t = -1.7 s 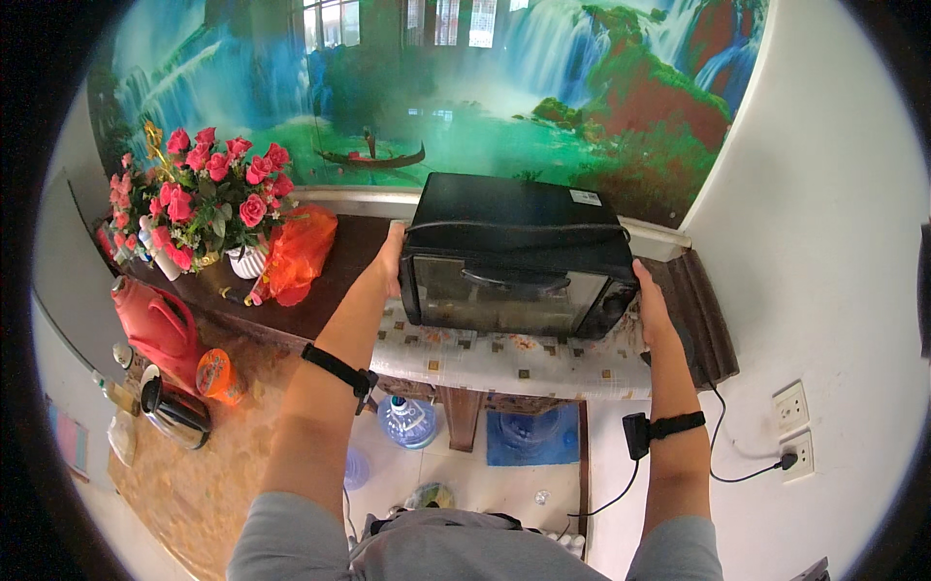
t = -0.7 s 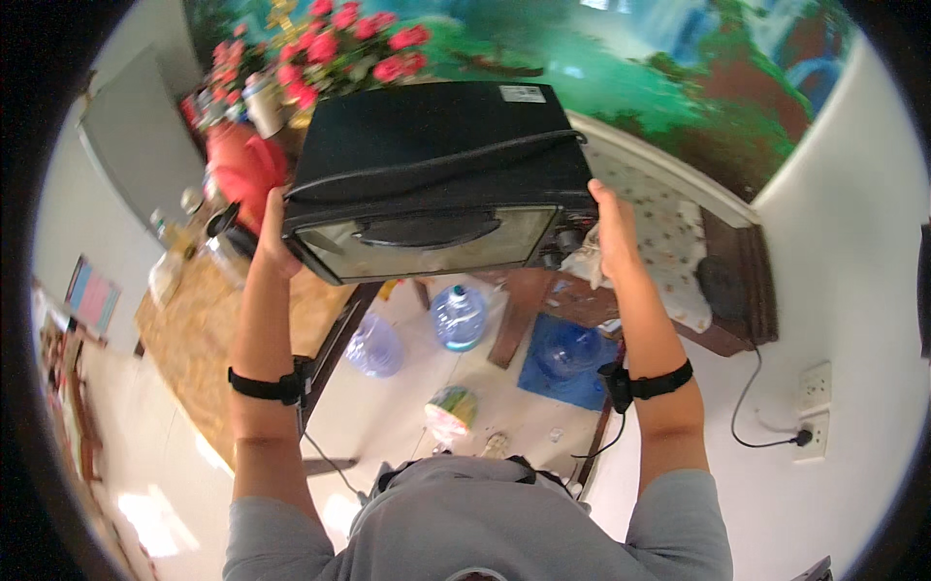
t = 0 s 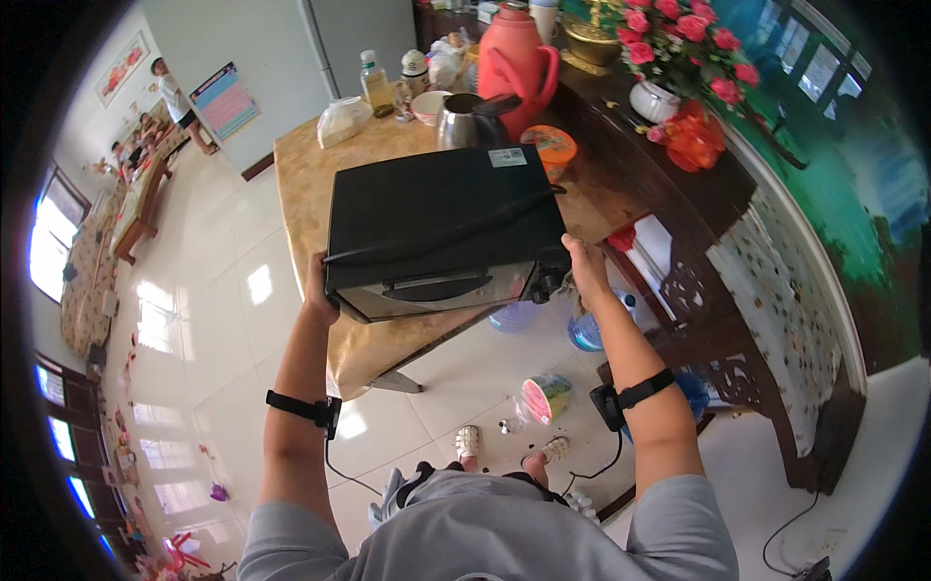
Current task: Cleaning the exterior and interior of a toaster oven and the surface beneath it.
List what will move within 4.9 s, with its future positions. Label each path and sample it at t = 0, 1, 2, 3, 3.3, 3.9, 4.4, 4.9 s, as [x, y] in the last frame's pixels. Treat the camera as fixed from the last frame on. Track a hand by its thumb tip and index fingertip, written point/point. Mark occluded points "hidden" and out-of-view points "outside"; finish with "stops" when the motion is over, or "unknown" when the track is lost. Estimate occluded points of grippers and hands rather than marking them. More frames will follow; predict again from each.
black toaster oven: [444, 229] [413, 213] stops
gray cleaning rag: [569, 290] [589, 270] [806, 368] [788, 335] [780, 274] [789, 338] [726, 242] [808, 364]
left hand: [321, 251]/[345, 251] [367, 208]/[356, 223] [718, 239]/[707, 228] [722, 220]/[725, 210] [716, 228]/[725, 222] stops
right hand: [568, 233]/[561, 245] [591, 215]/[589, 227] [799, 365]/[811, 363] [784, 341]/[802, 331] [774, 278]/[784, 265] [785, 344]/[795, 332] [721, 256]/[725, 244] [805, 372]/[816, 360]

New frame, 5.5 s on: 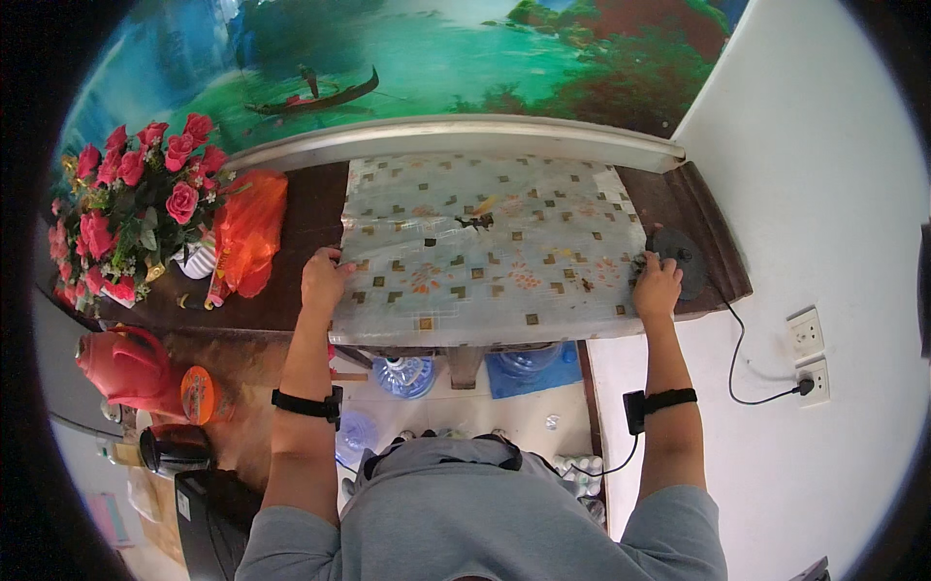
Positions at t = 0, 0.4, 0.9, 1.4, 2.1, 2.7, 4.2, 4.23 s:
patterned plastic table mat: [489, 250] [478, 255] [464, 303] [491, 409] [506, 490] [475, 474] [391, 365] [392, 363]
gray cleaning rag: [642, 264] [640, 266] [634, 295] [611, 431] [595, 487] [554, 472] [483, 249] [473, 250]
left hand: [353, 267]/[336, 257] [334, 293]/[321, 288] [316, 379]/[304, 373] [338, 448]/[326, 446] [448, 475]/[451, 471] [404, 457]/[411, 451] [332, 350]/[330, 354] [333, 350]/[330, 353]
right hand: [649, 270]/[648, 254] [646, 270]/[649, 253] [623, 304]/[645, 293] [597, 438]/[617, 420] [582, 497]/[599, 478] [546, 481]/[568, 456] [469, 275]/[463, 251] [456, 276]/[452, 255]

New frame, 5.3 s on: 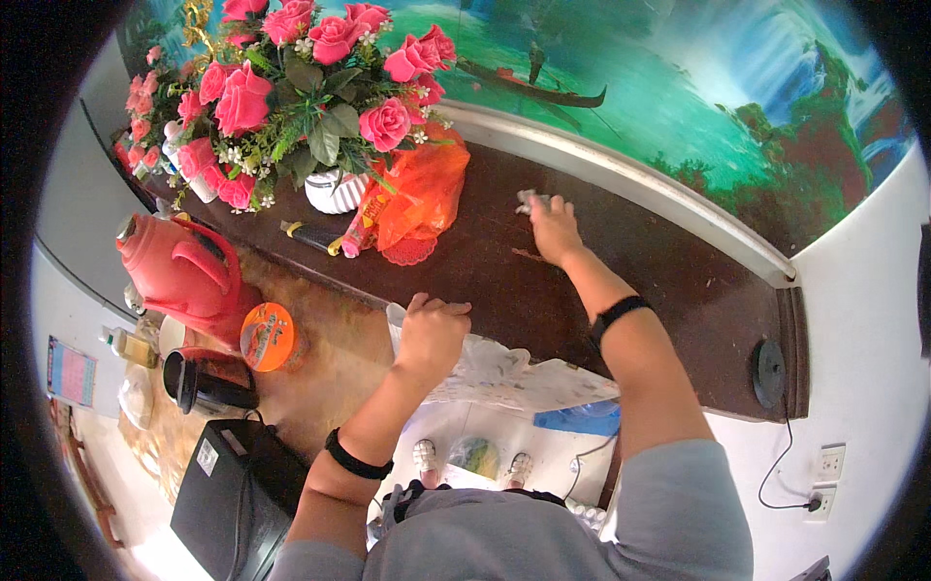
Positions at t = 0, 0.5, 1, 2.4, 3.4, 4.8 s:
patterned plastic table mat: [502, 373] [513, 367] [524, 381] [517, 373] [509, 377] [525, 406]
gray cleaning rag: [532, 203] [488, 241] [646, 217] [611, 234] [529, 265] [595, 317]
left hand: [452, 332]/[456, 332] [490, 328]/[495, 326] [502, 324]/[496, 313] [510, 321]/[495, 260] [511, 355]/[504, 336] [526, 390]/[527, 379]
right hand: [537, 217]/[534, 198] [506, 263]/[488, 237] [642, 219]/[649, 213] [617, 248]/[612, 233] [543, 295]/[531, 274] [600, 345]/[601, 319]

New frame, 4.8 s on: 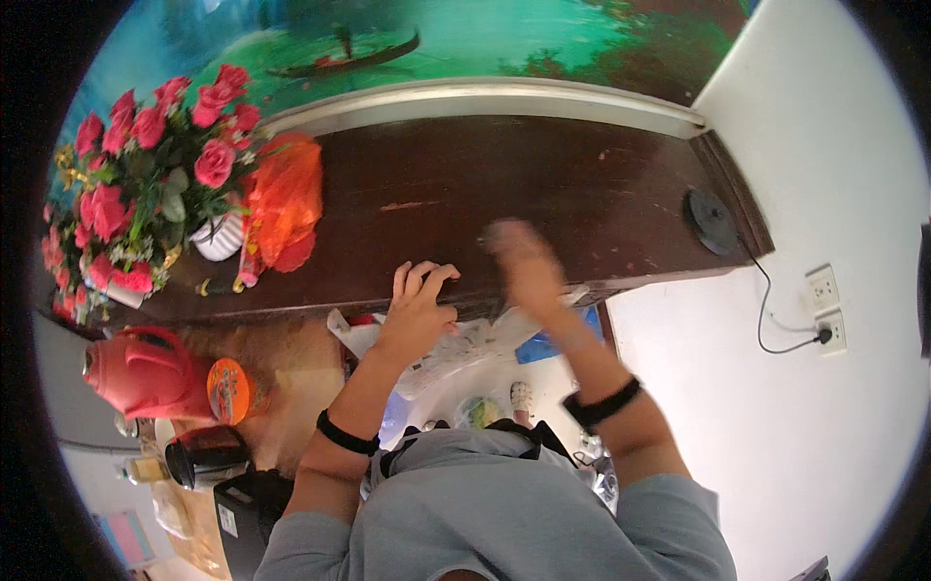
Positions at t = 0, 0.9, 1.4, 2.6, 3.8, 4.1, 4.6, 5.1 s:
patterned plastic table mat: [458, 349] [512, 314] [518, 313] [507, 317] [512, 321] [503, 323] [435, 286] [263, 294]
gray cleaning rag: [498, 237] [497, 205] [483, 204] [453, 183] [642, 140] [515, 186] [581, 258] [471, 286]
left hand: [453, 333]/[447, 322] [510, 293]/[501, 276] [507, 288]/[531, 259] [474, 284]/[486, 275] [461, 274]/[480, 257] [460, 277]/[467, 268] [323, 243]/[322, 232] [194, 347]/[150, 347]
right hand: [514, 261]/[504, 236] [515, 219]/[506, 203] [503, 228]/[485, 208] [471, 196]/[449, 190] [642, 156]/[638, 136] [548, 207]/[519, 194] [569, 278]/[563, 253] [364, 295]/[381, 270]

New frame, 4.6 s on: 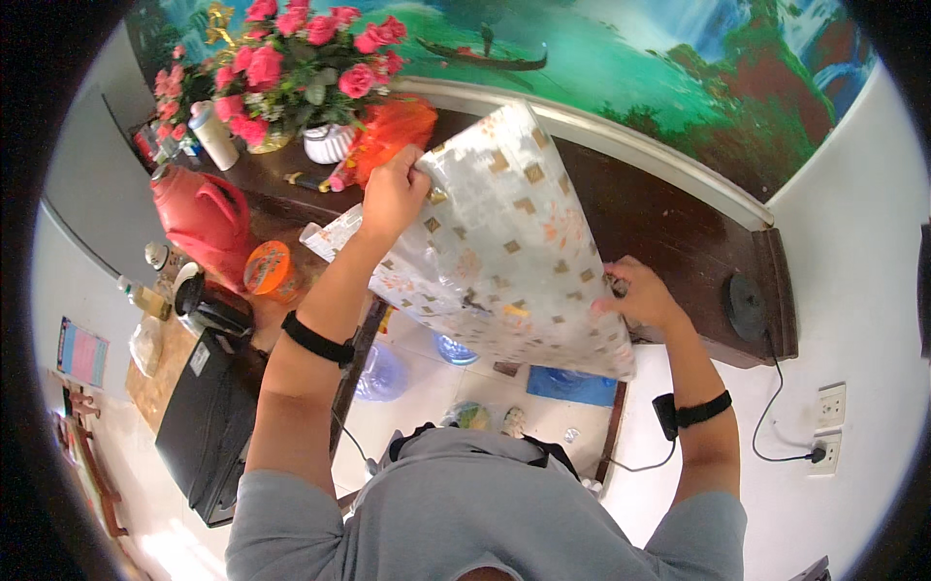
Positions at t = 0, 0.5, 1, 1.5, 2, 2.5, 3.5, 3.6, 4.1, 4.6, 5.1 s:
patterned plastic table mat: [487, 254] [344, 192] [289, 206] [294, 253] [303, 268] stops
gray cleaning rag: [617, 285] [516, 267] [417, 252] [338, 241] [421, 220] [512, 226] [595, 258] [667, 275] [771, 296] [747, 293] [744, 327]
left hand: [418, 172]/[422, 166] [276, 197]/[241, 177] [270, 254]/[236, 238] [319, 296]/[289, 273] [389, 245]/[364, 216] [477, 227]/[479, 204] [587, 240]/[601, 227] [616, 255]/[630, 242] [708, 306]/[718, 284] [729, 337]/[741, 273] [726, 336]/[736, 270]
right hand: [600, 296]/[604, 276] [433, 212]/[454, 203] [274, 223]/[298, 194] [335, 243]/[332, 216] [430, 205]/[411, 182] [531, 217]/[540, 194] [601, 275]/[605, 252] [667, 293]/[674, 271] [773, 303]/[788, 290] [748, 293]/[751, 282] [742, 334]/[750, 320]

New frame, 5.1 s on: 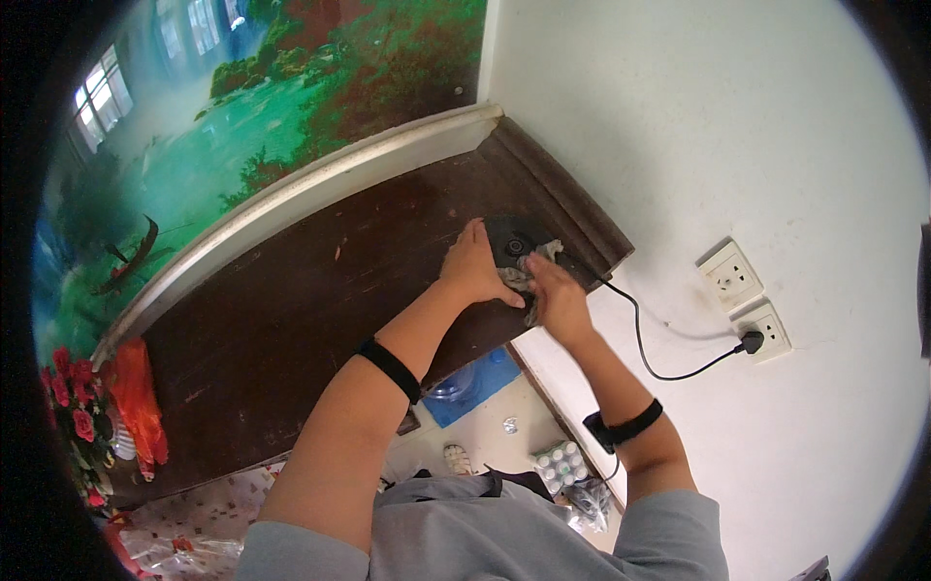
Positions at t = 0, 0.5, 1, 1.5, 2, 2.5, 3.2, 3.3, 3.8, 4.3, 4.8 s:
gray cleaning rag: [532, 273] [502, 229] [529, 267] [494, 273] [539, 251] [486, 235] [493, 267] [501, 273] [534, 232] [514, 222] [539, 242]
left hand: [518, 302]/[476, 218] [519, 305]/[473, 221] [513, 301]/[476, 216] [495, 299]/[473, 211] [500, 306]/[480, 222] [497, 298]/[462, 199] [494, 305]/[471, 204] [497, 304]/[470, 204] [495, 304]/[467, 210] [497, 302]/[470, 199] [495, 304]/[466, 208]
right hand: [536, 283]/[534, 259] [498, 226]/[486, 215] [526, 297]/[514, 281] [484, 280]/[477, 266] [542, 239]/[540, 229] [483, 252]/[477, 234] [500, 286]/[491, 275] [512, 295]/[503, 283] [525, 226]/[527, 218] [487, 281]/[481, 273] [543, 240]/[540, 238]

